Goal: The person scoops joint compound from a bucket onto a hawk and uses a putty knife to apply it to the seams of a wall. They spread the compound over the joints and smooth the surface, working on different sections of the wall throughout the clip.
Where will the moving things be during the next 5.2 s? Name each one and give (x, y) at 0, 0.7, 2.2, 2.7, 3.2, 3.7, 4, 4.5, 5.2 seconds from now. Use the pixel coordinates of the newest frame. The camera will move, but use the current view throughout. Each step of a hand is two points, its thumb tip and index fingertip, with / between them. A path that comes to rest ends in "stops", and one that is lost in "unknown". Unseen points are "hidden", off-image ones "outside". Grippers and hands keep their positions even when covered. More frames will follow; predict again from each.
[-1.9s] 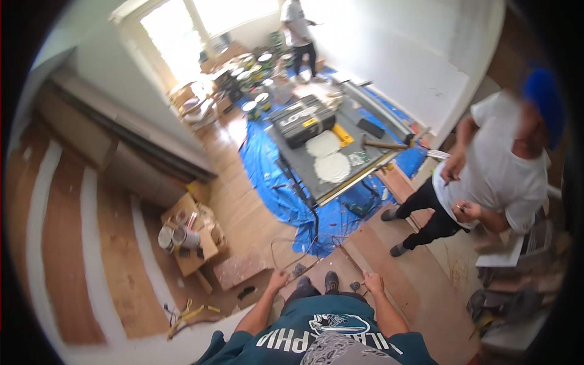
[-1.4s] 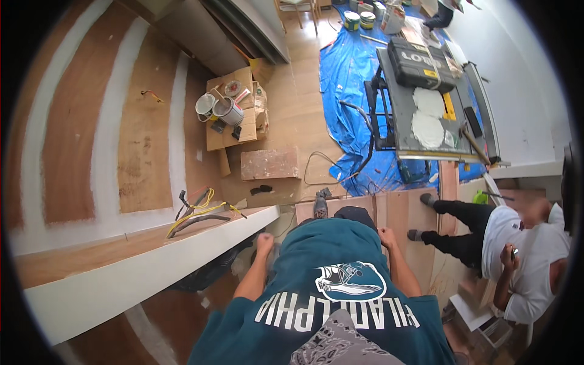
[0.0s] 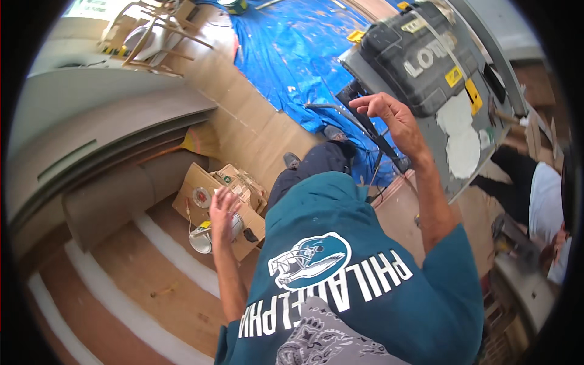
left hand: (228, 194)/(225, 187) (221, 113)/(221, 111) (239, 161)/(243, 157) (282, 206)/(292, 201) (292, 362)/outside outside (283, 364)/outside outside outside
right hand: (377, 95)/(365, 110) (301, 150)/(302, 147) (187, 168)/(189, 171) (221, 287)/(225, 292) (267, 357)/(269, 358) (257, 352)/(255, 350) (263, 357)/(266, 360) outside (182, 337)/(184, 331)

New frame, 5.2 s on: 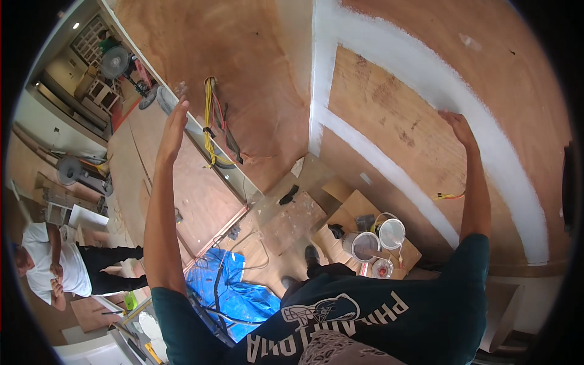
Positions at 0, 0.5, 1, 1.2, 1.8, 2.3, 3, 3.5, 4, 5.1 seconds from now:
left hand: (181, 104)/(183, 100) (163, 145)/(166, 135) (180, 257)/(184, 247) (205, 292)/(209, 286) (227, 252)/(228, 249) (254, 250)/(242, 250) (259, 289)/(257, 293) (259, 303)/(255, 302) (252, 299)/(254, 303) (311, 340)/(303, 341)
right hand: (442, 110)/(438, 114) (398, 97)/(393, 99) (188, 78)/(192, 89) (301, 65)/(298, 78) (430, 88)/(421, 95) outside (257, 265)/(239, 248) (240, 360)/(235, 356) (322, 331)/(322, 325) outside

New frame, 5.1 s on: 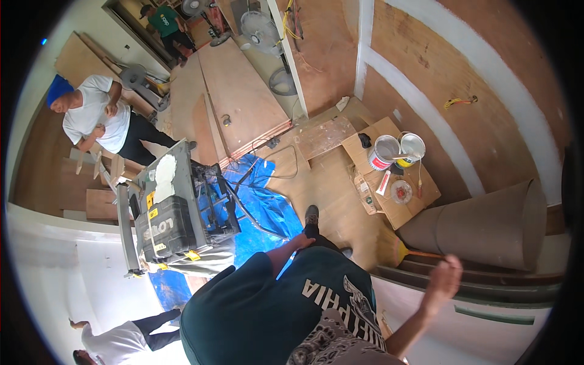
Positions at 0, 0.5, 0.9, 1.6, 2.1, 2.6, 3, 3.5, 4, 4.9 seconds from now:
left hand: (317, 239)/(307, 243) (326, 228)/(319, 231) (311, 225)/(302, 229) (316, 218)/(309, 219) (319, 216)/(314, 213) (314, 214)/(308, 219) (305, 209)/(302, 211) (283, 199)/(279, 198) (320, 196)/(317, 194) (385, 151)/(379, 151)
right hand: (443, 271)/(448, 264) outside outside (386, 252)/(388, 251) (393, 229)/(393, 221) (379, 222)/(379, 216) (359, 205)/(360, 203) (362, 211)/(365, 219) (402, 193)/(400, 193) (397, 178)/(396, 177)

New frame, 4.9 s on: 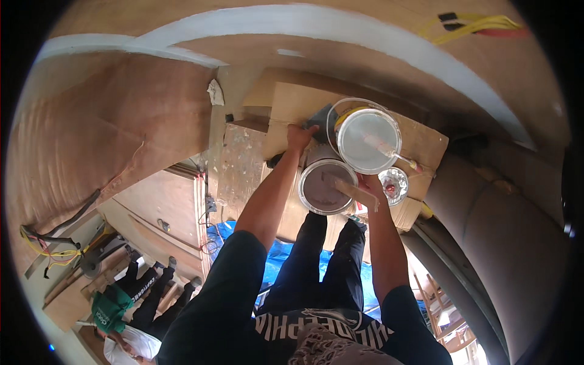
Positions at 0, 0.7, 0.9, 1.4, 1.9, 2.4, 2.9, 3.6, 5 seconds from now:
wide dark steel scraper blade: (320, 122) (287, 114) (277, 128) (263, 198) (314, 313) outside outside outside outside
shiny steel putty scraper: hidden hidden hidden (384, 184) (344, 247) (274, 329) (258, 334) outside outside
left hand: (317, 128)/(308, 132) (275, 124)/(275, 126) (259, 131)/(262, 131) (246, 194)/(258, 185) (295, 297)/(307, 284) (264, 349)/(273, 335) outside outside outside
right hand: (366, 163)/(363, 157) (358, 161)/(356, 160) (362, 168)/(359, 173) (390, 194)/(390, 191) (345, 243)/(344, 228) (288, 337)/(282, 321) (266, 347)/(260, 325) outside outside

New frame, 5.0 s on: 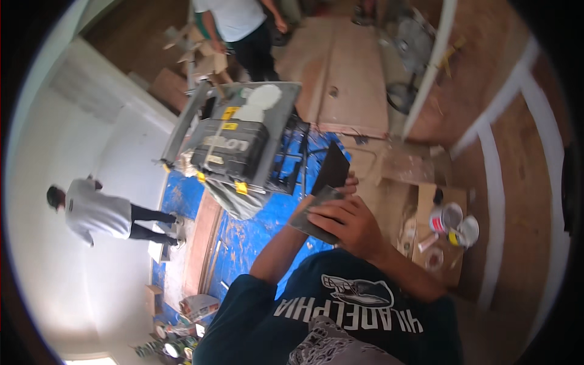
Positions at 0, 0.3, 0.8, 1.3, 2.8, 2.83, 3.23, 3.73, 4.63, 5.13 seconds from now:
wide dark steel scraper blade: (332, 170) (337, 193) (379, 168) (388, 151) (431, 216) (431, 217) (431, 223) stops
shiny steel putty scraper: (317, 215) (341, 180) (384, 181) (422, 170) (446, 243) (446, 242) (442, 237) stops
left hand: (338, 169)/(348, 178) (348, 165)/(365, 173) (378, 154)/(378, 158) (393, 151)/(380, 146) (443, 211)/(444, 204) (444, 211)/(445, 205) stops
right hand: (338, 219)/(324, 205) (359, 186)/(352, 170) (400, 169)/(396, 167) (416, 177)/(419, 171) (458, 229)/(461, 233) (458, 229)/(461, 233) (448, 222)/(452, 223) (453, 225)/(456, 225) (455, 220)/(457, 224) (453, 219)/(454, 225)

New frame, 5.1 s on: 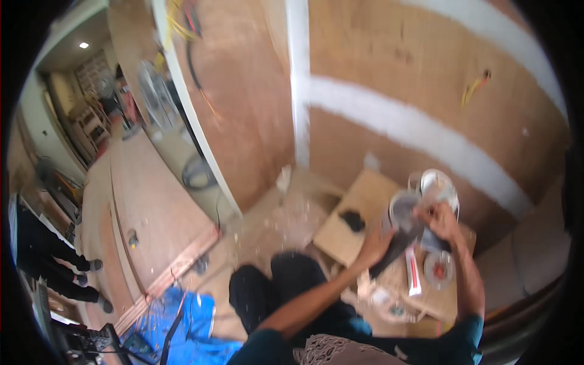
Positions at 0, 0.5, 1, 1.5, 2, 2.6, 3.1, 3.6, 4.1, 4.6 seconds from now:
wide dark steel scraper blade: (392, 253) (372, 228) (381, 221) (404, 213) (405, 212) (410, 217) (362, 239) (362, 285) stops
shiny steel putty scraper: (434, 240) (429, 228) (443, 226) (487, 222) (482, 235) (466, 242) (476, 272) (456, 292) (455, 263) (453, 265)
flat wooden stirring stick: (427, 203) (418, 191) (438, 186) (479, 171) (479, 182) (469, 189) (426, 196) stops
left hand: (388, 228)/(379, 216) (369, 213)/(374, 218) (373, 214)/(372, 208) (400, 210)/(398, 206) (402, 210)/(400, 202) (402, 215)/(403, 205) (355, 230)/(362, 227) (357, 275)/(364, 271) stops
right hand: (413, 212)/(419, 213) (413, 207)/(421, 207) (433, 196)/(440, 200) (474, 176)/(480, 184) (469, 192)/(477, 191) (454, 202)/(460, 202) (488, 245)/(478, 258) (459, 291)/(462, 284) (457, 275)/(450, 268) (454, 278)/(447, 271)

